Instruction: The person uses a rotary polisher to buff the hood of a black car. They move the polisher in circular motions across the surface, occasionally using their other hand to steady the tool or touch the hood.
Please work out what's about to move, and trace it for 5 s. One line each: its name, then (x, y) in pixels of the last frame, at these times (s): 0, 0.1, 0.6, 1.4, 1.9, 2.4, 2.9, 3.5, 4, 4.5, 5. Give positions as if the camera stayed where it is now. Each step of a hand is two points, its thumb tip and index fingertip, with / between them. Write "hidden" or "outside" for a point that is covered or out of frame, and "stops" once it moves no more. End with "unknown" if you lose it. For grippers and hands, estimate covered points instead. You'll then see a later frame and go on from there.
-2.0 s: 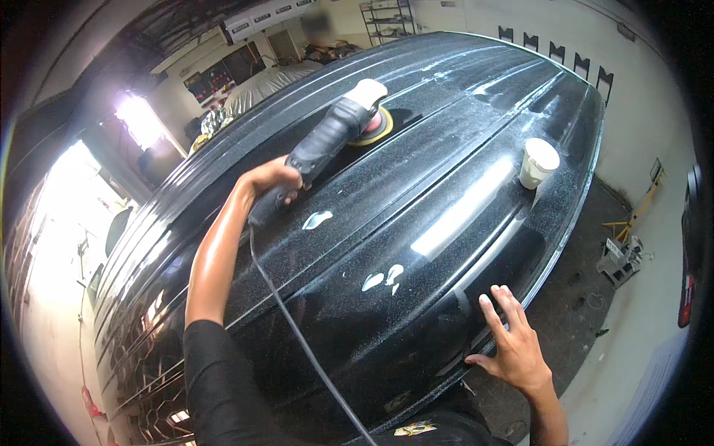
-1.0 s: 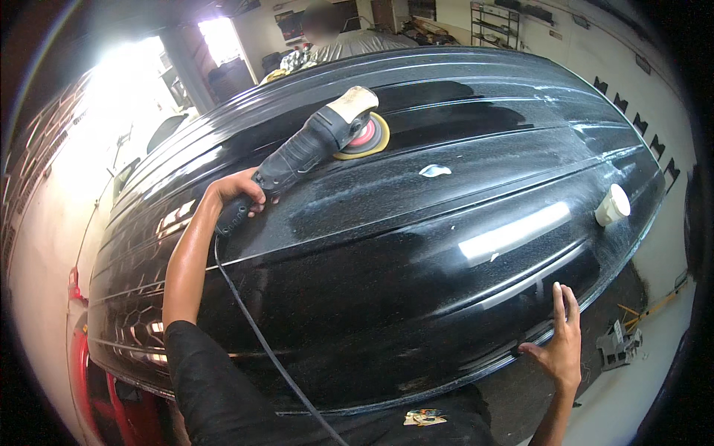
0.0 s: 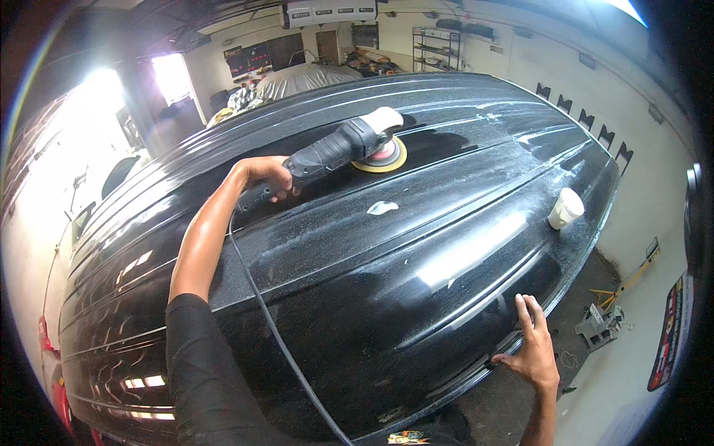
black corded rotary polisher: (330, 154) (343, 152) (356, 142) (301, 168) (346, 144) (382, 137) (420, 128) (350, 147) (257, 193) (179, 240) (161, 268)
left hand: (289, 188)/(300, 178) (304, 182)/(316, 169) (323, 174)/(335, 156) (263, 207)/(276, 192) (313, 177)/(323, 158) (346, 165)/(359, 150) (390, 151)/(397, 145) (317, 180)/(327, 166) (223, 236)/(237, 212) (159, 288)/(169, 258) (146, 322)/(144, 291)
right hand: (496, 363)/(519, 296) (497, 362)/(519, 296) (497, 361)/(518, 295) (504, 359)/(520, 288) (498, 360)/(516, 295) (494, 365)/(513, 299) (494, 364)/(515, 297) (502, 358)/(519, 287) (511, 353)/(522, 279) (511, 350)/(518, 275) (510, 354)/(510, 284)

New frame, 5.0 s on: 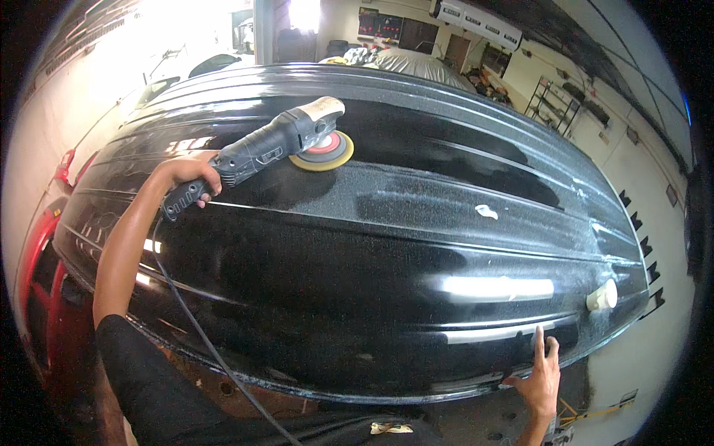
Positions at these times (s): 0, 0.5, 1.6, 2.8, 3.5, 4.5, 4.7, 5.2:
black corded rotary polisher: (263, 149) (274, 136) (458, 168) (413, 159) (405, 155) (523, 191) (478, 180) (494, 187)
left hand: (217, 190)/(229, 162) (268, 165)/(263, 159) (489, 183)/(469, 188) (404, 131)/(404, 143) (392, 121)/(401, 142) (521, 169)/(516, 170) (475, 152)/(476, 165) (489, 162)/(490, 177)
right hand: (510, 387)/(545, 325) (506, 379)/(533, 324) (462, 207)/(458, 210) (422, 184)/(414, 187) (419, 191)/(424, 162) (523, 224)/(526, 204) (478, 218)/(486, 193) (485, 247)/(496, 205)

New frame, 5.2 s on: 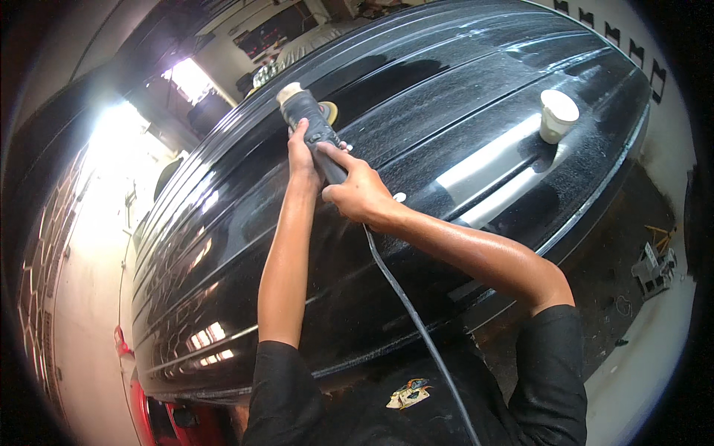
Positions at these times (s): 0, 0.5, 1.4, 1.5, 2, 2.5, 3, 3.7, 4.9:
black corded rotary polisher: (317, 135) (405, 81) (259, 187) (249, 200) (313, 216) (414, 139) (268, 238) (209, 274) (433, 121)
left hand: (302, 119)/(326, 121) (396, 66)/(400, 71) (255, 170)/(253, 169) (245, 186)/(247, 185) (304, 193)/(304, 186) (433, 125)/(382, 115) (279, 235)/(288, 217) (204, 275)/(206, 256) (447, 116)/(456, 122)
right hand: (331, 194)/(325, 149) (398, 135)/(404, 93) (286, 243)/(271, 197) (280, 257)/(261, 218) (380, 291)/(347, 249) (457, 239)/(454, 181) (341, 314)/(320, 272) (267, 302)/(236, 288) (442, 226)/(446, 182)

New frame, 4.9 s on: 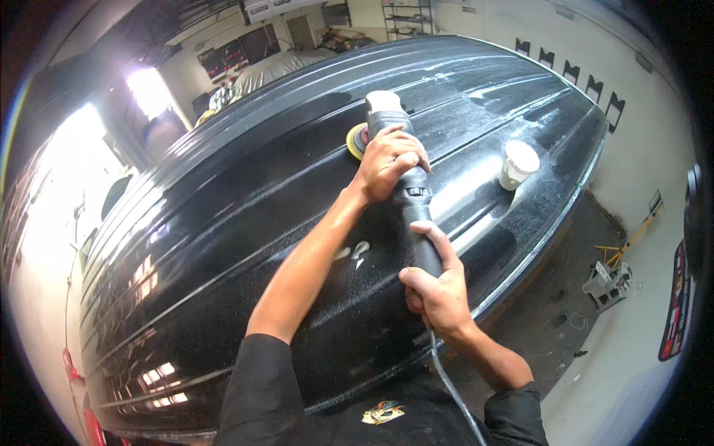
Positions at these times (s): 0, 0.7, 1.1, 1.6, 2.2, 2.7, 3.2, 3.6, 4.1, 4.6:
black corded rotary polisher: (405, 171) (434, 151) (404, 160) (325, 195) (365, 171) (369, 165) (432, 139) (390, 151) (274, 213) (313, 184)
left hand: (419, 166)/(425, 170) (441, 137)/(434, 114) (419, 171)/(405, 124) (337, 219)/(316, 158) (370, 195)/(365, 134) (377, 187)/(374, 127) (441, 159)/(442, 111) (397, 168)/(406, 120) (257, 247)/(273, 179) (307, 217)/(323, 150)
right hand: (410, 276)/(414, 232) (389, 229)/(410, 194) (342, 248)/(369, 211) (269, 303)/(279, 269) (281, 263)/(290, 235) (284, 255)/(298, 224) (356, 196)/(371, 172) (303, 237)/(316, 198) (305, 384)/(292, 355) (382, 389)/(379, 368)

